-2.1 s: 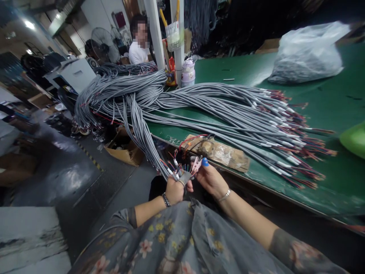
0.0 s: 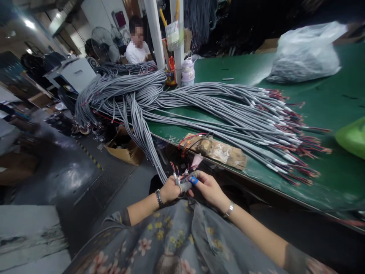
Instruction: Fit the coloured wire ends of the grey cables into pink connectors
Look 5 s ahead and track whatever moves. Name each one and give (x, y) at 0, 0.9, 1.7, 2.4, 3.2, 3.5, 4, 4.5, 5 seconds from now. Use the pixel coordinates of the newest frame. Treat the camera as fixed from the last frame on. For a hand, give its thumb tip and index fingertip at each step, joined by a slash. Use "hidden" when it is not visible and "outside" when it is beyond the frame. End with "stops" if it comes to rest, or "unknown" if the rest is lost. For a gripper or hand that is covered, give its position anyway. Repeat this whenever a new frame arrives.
left hand: (194, 183)/(190, 194) (190, 177)/(187, 188) (193, 182)/(187, 191) (188, 176)/(186, 187) (192, 172)/(189, 178) (191, 173)/(189, 178) (193, 174)/(190, 180) (188, 176)/(188, 182) (189, 170)/(187, 177)
right hand: (188, 177)/(191, 181) (189, 175)/(189, 177) (185, 178)/(188, 178) (190, 175)/(193, 178) (198, 158)/(193, 167) (199, 157)/(192, 163) (198, 155)/(192, 161) (198, 159)/(194, 163) (200, 155)/(192, 164)

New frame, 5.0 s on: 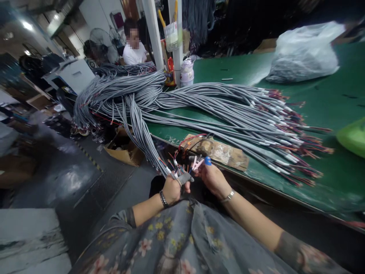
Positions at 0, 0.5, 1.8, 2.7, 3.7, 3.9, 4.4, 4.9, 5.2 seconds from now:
left hand: (190, 172)/(188, 179) (192, 173)/(189, 180) (192, 173)/(188, 181) (190, 176)/(188, 183) (194, 174)/(190, 182) (194, 173)/(191, 181) (191, 177)/(188, 189) (189, 176)/(190, 184) (191, 180)/(192, 182)
right hand: (201, 156)/(193, 165) (199, 153)/(194, 159) (198, 156)/(193, 160) (198, 159)/(195, 162) (199, 158)/(195, 161) (199, 158)/(195, 160) (198, 176)/(196, 180) (193, 174)/(196, 179) (192, 175)/(195, 180)

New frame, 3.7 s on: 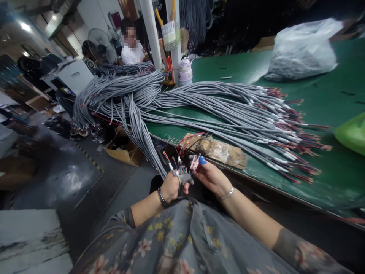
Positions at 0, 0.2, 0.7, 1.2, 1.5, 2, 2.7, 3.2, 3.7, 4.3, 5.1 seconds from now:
left hand: (193, 173)/(189, 181) (193, 172)/(190, 180) (190, 176)/(188, 188) (188, 175)/(190, 183) (190, 180)/(192, 181) (188, 171)/(190, 171) (187, 176)/(188, 177) (189, 177)/(190, 180) (199, 187)/(198, 189) (186, 185)/(194, 184) (199, 195)/(199, 186)
right hand: (198, 157)/(194, 160) (198, 157)/(194, 160) (197, 175)/(195, 179) (192, 173)/(195, 178) (192, 174)/(194, 179) (196, 153)/(194, 162) (201, 157)/(198, 165) (203, 166)/(203, 170) (198, 182)/(196, 181) (213, 180)/(211, 187) (201, 181)/(199, 186)

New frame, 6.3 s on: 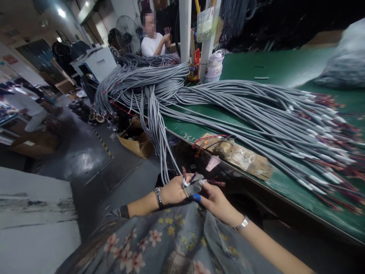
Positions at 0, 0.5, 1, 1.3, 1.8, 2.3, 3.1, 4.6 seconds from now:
left hand: (204, 193)/(204, 187) (194, 167)/(196, 170) (207, 176)/(203, 184) (209, 183)/(200, 187) (204, 181)/(198, 191) (200, 173)/(197, 182) (208, 181)/(199, 188) (204, 167)/(199, 176)
right hand: (192, 193)/(190, 189) (199, 186)/(199, 186) (196, 190)/(199, 192) (204, 180)/(205, 181) (199, 177)/(202, 181) (201, 178)/(206, 182) (201, 178)/(204, 180) (221, 156)/(211, 167)

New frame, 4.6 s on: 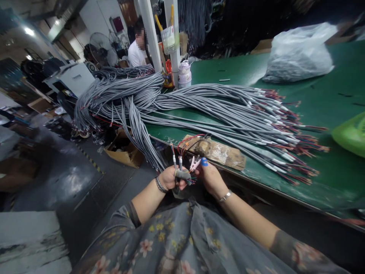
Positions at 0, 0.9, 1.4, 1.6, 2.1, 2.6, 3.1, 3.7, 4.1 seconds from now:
left hand: (189, 169)/(187, 179) (188, 178)/(185, 183) (188, 172)/(189, 179) (190, 174)/(189, 179) (193, 179)/(187, 184) (195, 175)/(191, 179) (193, 177)/(187, 185) (193, 171)/(188, 178) (192, 175)/(187, 182)

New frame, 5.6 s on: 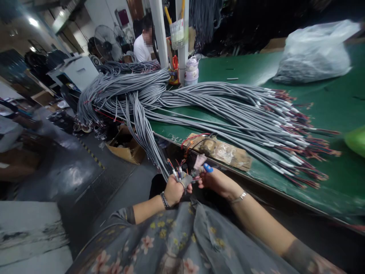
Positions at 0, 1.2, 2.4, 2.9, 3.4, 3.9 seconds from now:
left hand: (194, 175)/(189, 184) (197, 181)/(192, 190) (189, 173)/(186, 181) (191, 175)/(188, 184) stops
right hand: (201, 165)/(196, 174) (189, 176)/(192, 179) (192, 173)/(194, 177) (190, 174)/(194, 177) (191, 174)/(193, 177) (201, 164)/(198, 169)

